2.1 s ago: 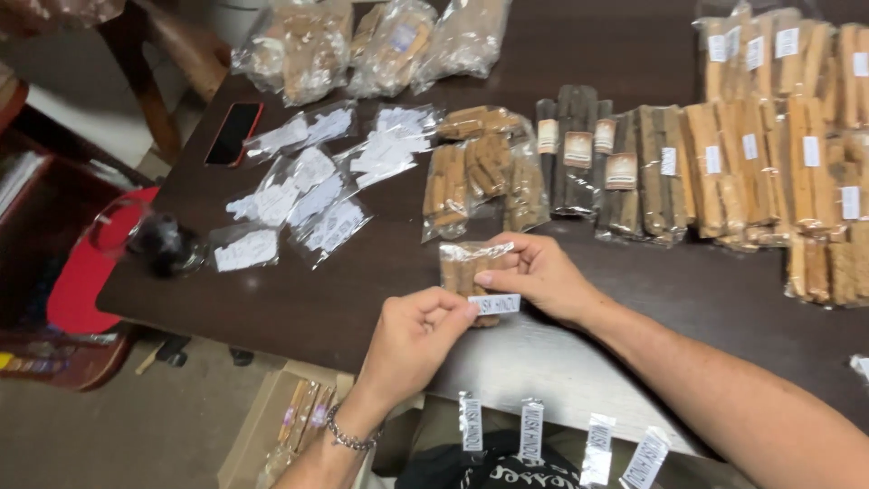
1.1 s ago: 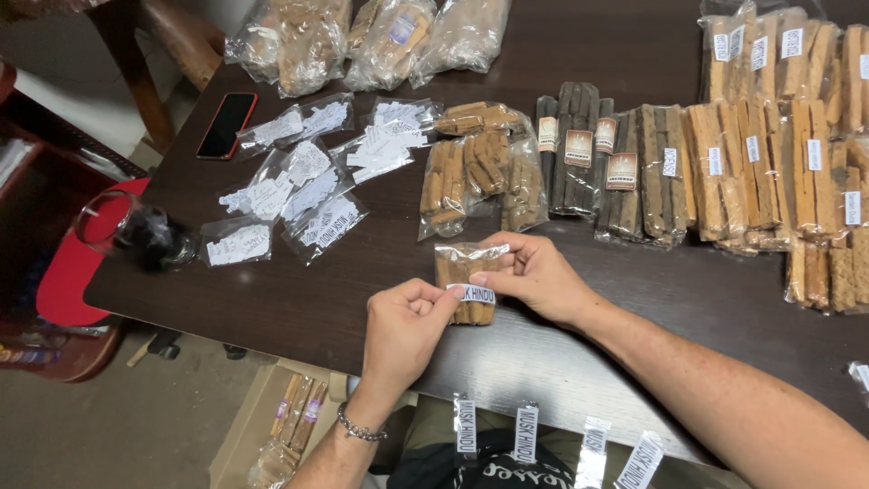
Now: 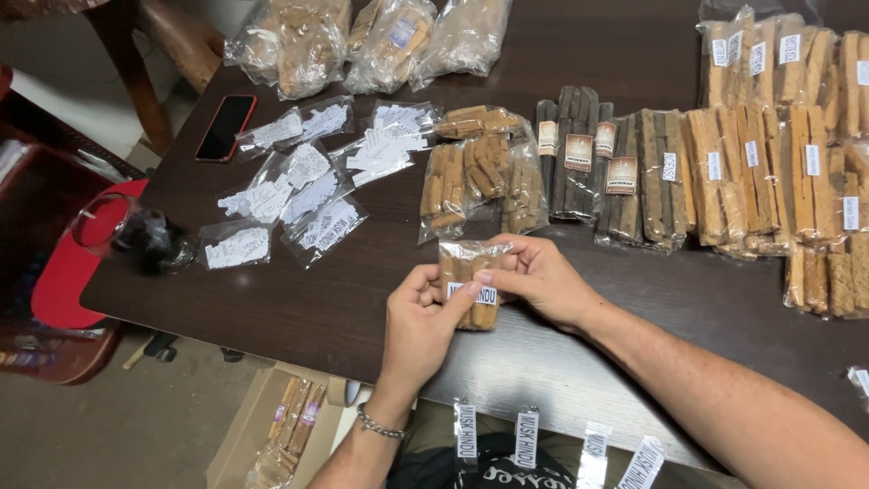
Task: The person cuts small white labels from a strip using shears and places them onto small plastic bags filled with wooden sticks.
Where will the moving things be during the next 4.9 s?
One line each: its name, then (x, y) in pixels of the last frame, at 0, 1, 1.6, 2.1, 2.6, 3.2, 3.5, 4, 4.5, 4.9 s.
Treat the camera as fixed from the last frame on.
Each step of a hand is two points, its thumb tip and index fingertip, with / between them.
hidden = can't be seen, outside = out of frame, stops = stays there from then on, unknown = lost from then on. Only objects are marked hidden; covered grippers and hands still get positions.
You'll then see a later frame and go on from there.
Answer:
small plastic bag of wooden sticks: (471, 283) (464, 288) (467, 289) (462, 289) (460, 286) (463, 294) (460, 291) (613, 81) (626, 84) (626, 84)
white MUSK HINDU label: (471, 292) (465, 295) (469, 299) (463, 297) (460, 294) (464, 304) (459, 301) (604, 79) (627, 80) (627, 80)
left hand: (483, 285)/(466, 272) (439, 281)/(451, 280) (463, 290)/(459, 291) (461, 297)/(458, 292) (468, 309)/(457, 284) (455, 290)/(435, 315) (442, 285)/(451, 305) (440, 303)/(434, 281) (437, 297)/(433, 281) (433, 236)/(439, 231)
right hand: (484, 276)/(480, 259) (468, 290)/(462, 269) (481, 290)/(482, 277) (472, 299)/(475, 278) (465, 295)/(470, 279) (469, 294)/(467, 283) (471, 302)/(463, 281) (631, 70)/(638, 56) (500, 168)/(479, 160) (485, 273)/(475, 244)

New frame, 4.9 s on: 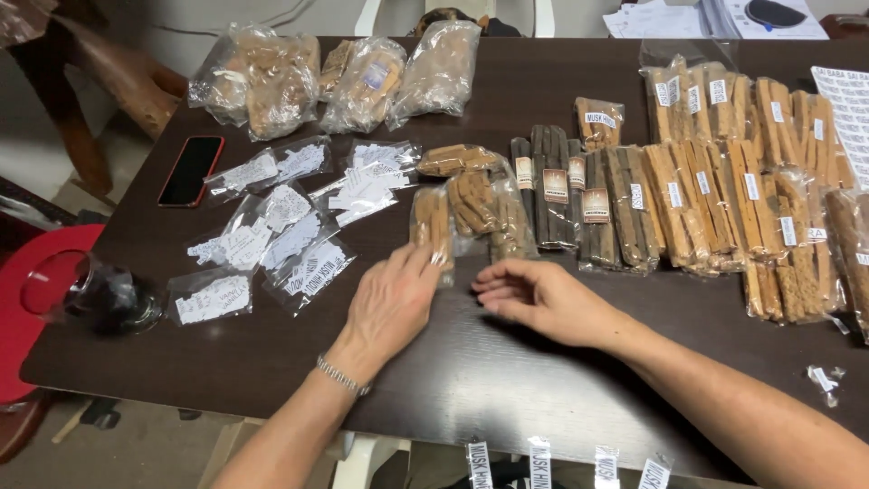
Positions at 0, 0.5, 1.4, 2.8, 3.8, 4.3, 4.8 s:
small plastic bag of wooden sticks: (432, 228) (409, 303) (396, 314) (471, 342) (476, 359) (478, 361) (492, 343)
small plastic bag of short wooden pieces: (474, 201) (457, 232) (455, 201) stops
left hand: (431, 275)/(436, 268) (420, 309)/(375, 271) (379, 348)/(388, 288) (459, 303)/(489, 287) (487, 347)/(454, 324) (453, 317)/(459, 308) (427, 305)/(421, 283)
right hand: (489, 308)/(474, 280) (458, 290)/(447, 272) (449, 256)/(439, 216) (455, 348)/(444, 335) (468, 320)/(448, 313) (474, 326)/(463, 302) (500, 319)/(502, 325)

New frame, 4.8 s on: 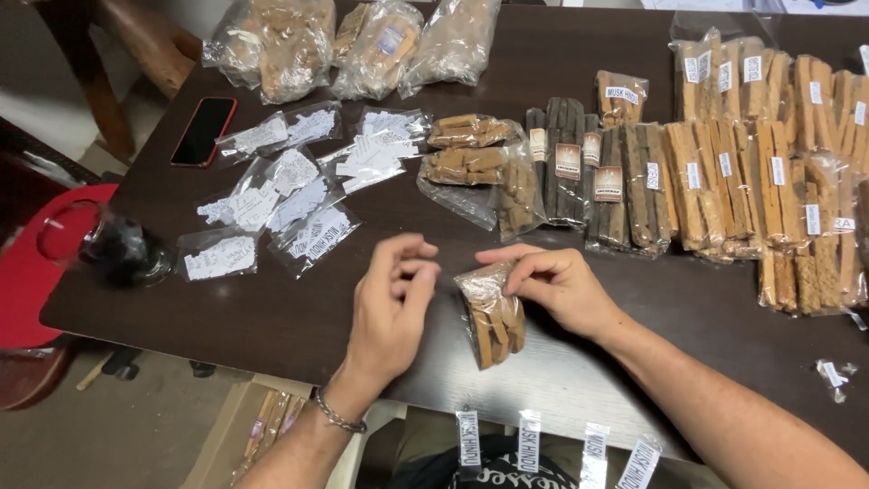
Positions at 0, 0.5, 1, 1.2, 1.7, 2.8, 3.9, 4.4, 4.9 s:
small plastic bag of wooden sticks: (492, 312) (498, 297) (493, 291) (497, 274) (492, 278) (490, 269) stops
white MUSK HINDU label: (468, 439) (468, 439) (468, 439) (468, 439) (468, 439) (494, 272) (481, 268) (482, 269) (487, 271)
left hand: (426, 267)/(422, 245) (503, 285)/(491, 275) (493, 271)/(484, 255) (454, 272)/(442, 259) (453, 424)/(447, 458) (488, 279)/(497, 282) (483, 267)/(485, 276) (483, 269)/(485, 278) (464, 261)/(450, 291)
right hand: (500, 288)/(502, 294) (549, 261)/(510, 220) (506, 277)/(496, 257) (518, 259)/(512, 242) (515, 269)/(520, 268) (509, 275)/(509, 258) (508, 276)/(507, 253) (501, 285)/(507, 255) (508, 284)/(510, 249)

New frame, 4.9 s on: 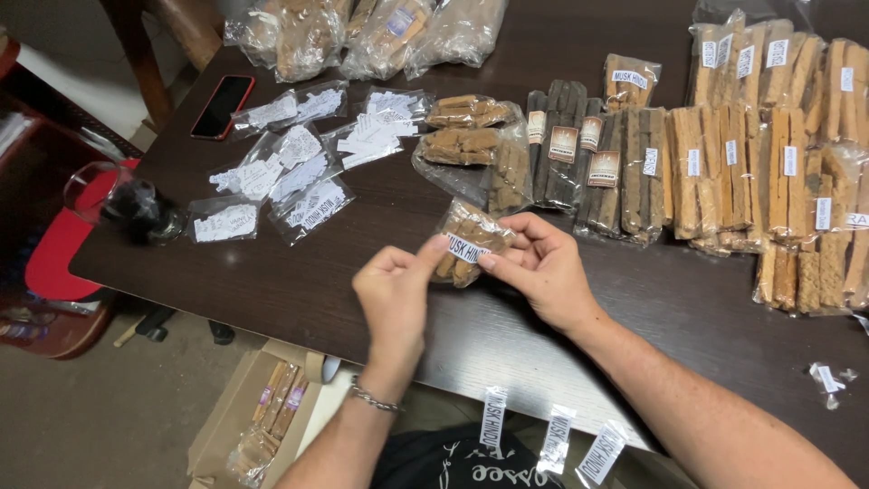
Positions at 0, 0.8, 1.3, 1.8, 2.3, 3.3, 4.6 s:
small plastic bag of wooden sticks: (470, 244) (457, 270) (457, 269) (454, 271) (463, 273) (467, 273) (584, 44)
white MUSK HINDU label: (467, 250) (463, 264) (464, 263) (461, 263) (466, 270) (471, 269) (589, 29)
left hand: (444, 238)/(429, 267) (443, 259)/(435, 242) (469, 270)/(451, 247) (434, 255)/(445, 249) (471, 294)/(456, 255) (473, 267)/(471, 254) (588, 55)/(574, 49)
right hand: (486, 263)/(491, 229) (480, 267)/(473, 243) (468, 285)/(463, 245) (472, 272)/(466, 246) (475, 257)/(476, 257) (474, 251)/(474, 255) (496, 235)/(500, 251)

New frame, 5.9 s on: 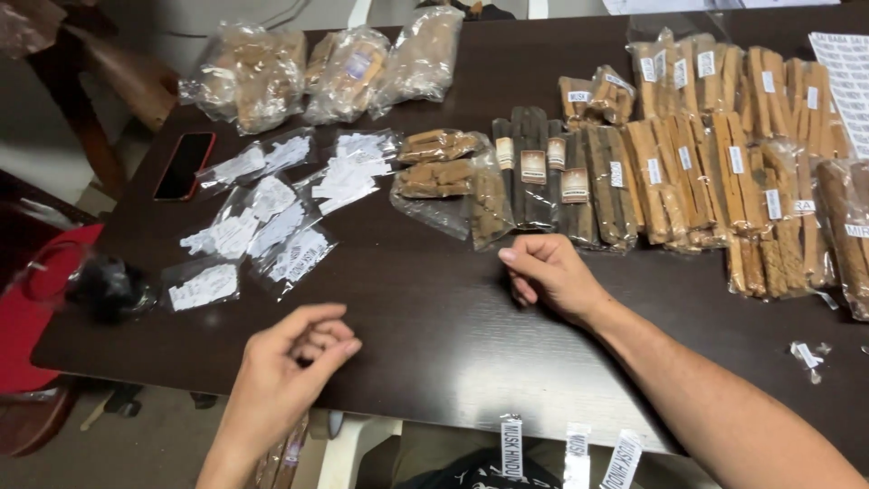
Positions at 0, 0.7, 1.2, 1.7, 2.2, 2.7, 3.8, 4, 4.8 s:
small plastic bag of short wooden pieces: (434, 183) (438, 192) (415, 269) (423, 283) (402, 306) (467, 315) (471, 317) (473, 318) (470, 325)
left hand: (353, 346)/(350, 317) (425, 214)/(422, 173) (397, 290)/(404, 254) (442, 262)/(435, 226) (445, 284)/(427, 272) (469, 270)/(466, 259) (477, 305)/(462, 280) (467, 279)/(453, 262) (424, 277)/(453, 284)
right hand: (502, 253)/(524, 281) (516, 232)/(524, 255) (461, 316)/(454, 281) (471, 309)/(469, 287) (480, 284)/(472, 268) (467, 272)/(451, 263) (474, 273)/(470, 260) (481, 273)/(472, 260) (487, 282)/(471, 292)

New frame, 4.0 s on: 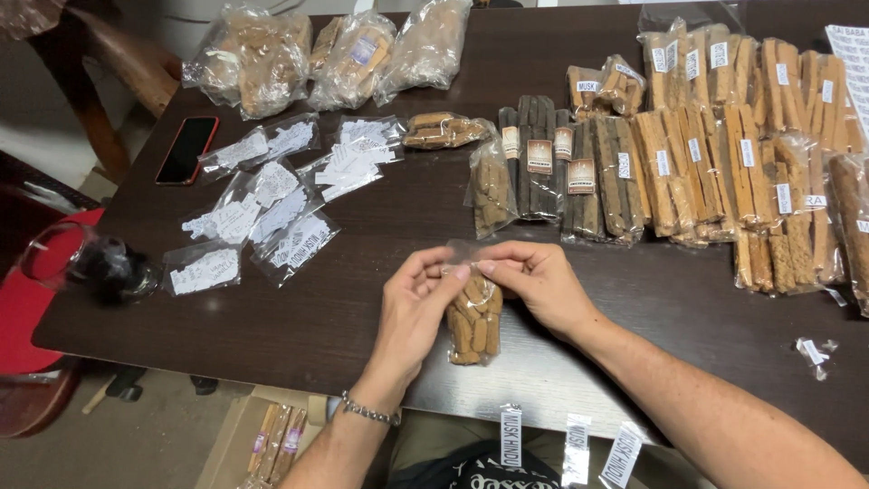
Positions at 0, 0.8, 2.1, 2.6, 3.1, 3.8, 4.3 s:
small plastic bag of short wooden pieces: (474, 311) (475, 315) (465, 309) (461, 305) (466, 284) (470, 274) (470, 260)
white MUSK HINDU label: (511, 437) (511, 437) (511, 437) (511, 437) (511, 437) (498, 344) (477, 249)
left hand: (469, 270)/(455, 253) (426, 268)/(455, 275) (461, 277)/(463, 278) (459, 274)/(452, 267) (479, 448)/(473, 479) (489, 357)/(478, 419) (480, 261)/(483, 252)
right hand: (483, 265)/(474, 253) (489, 275)/(473, 284) (467, 279)/(449, 266) (467, 276)/(455, 270) (484, 257)/(469, 252) (488, 251)/(478, 251) (488, 245)/(480, 238)

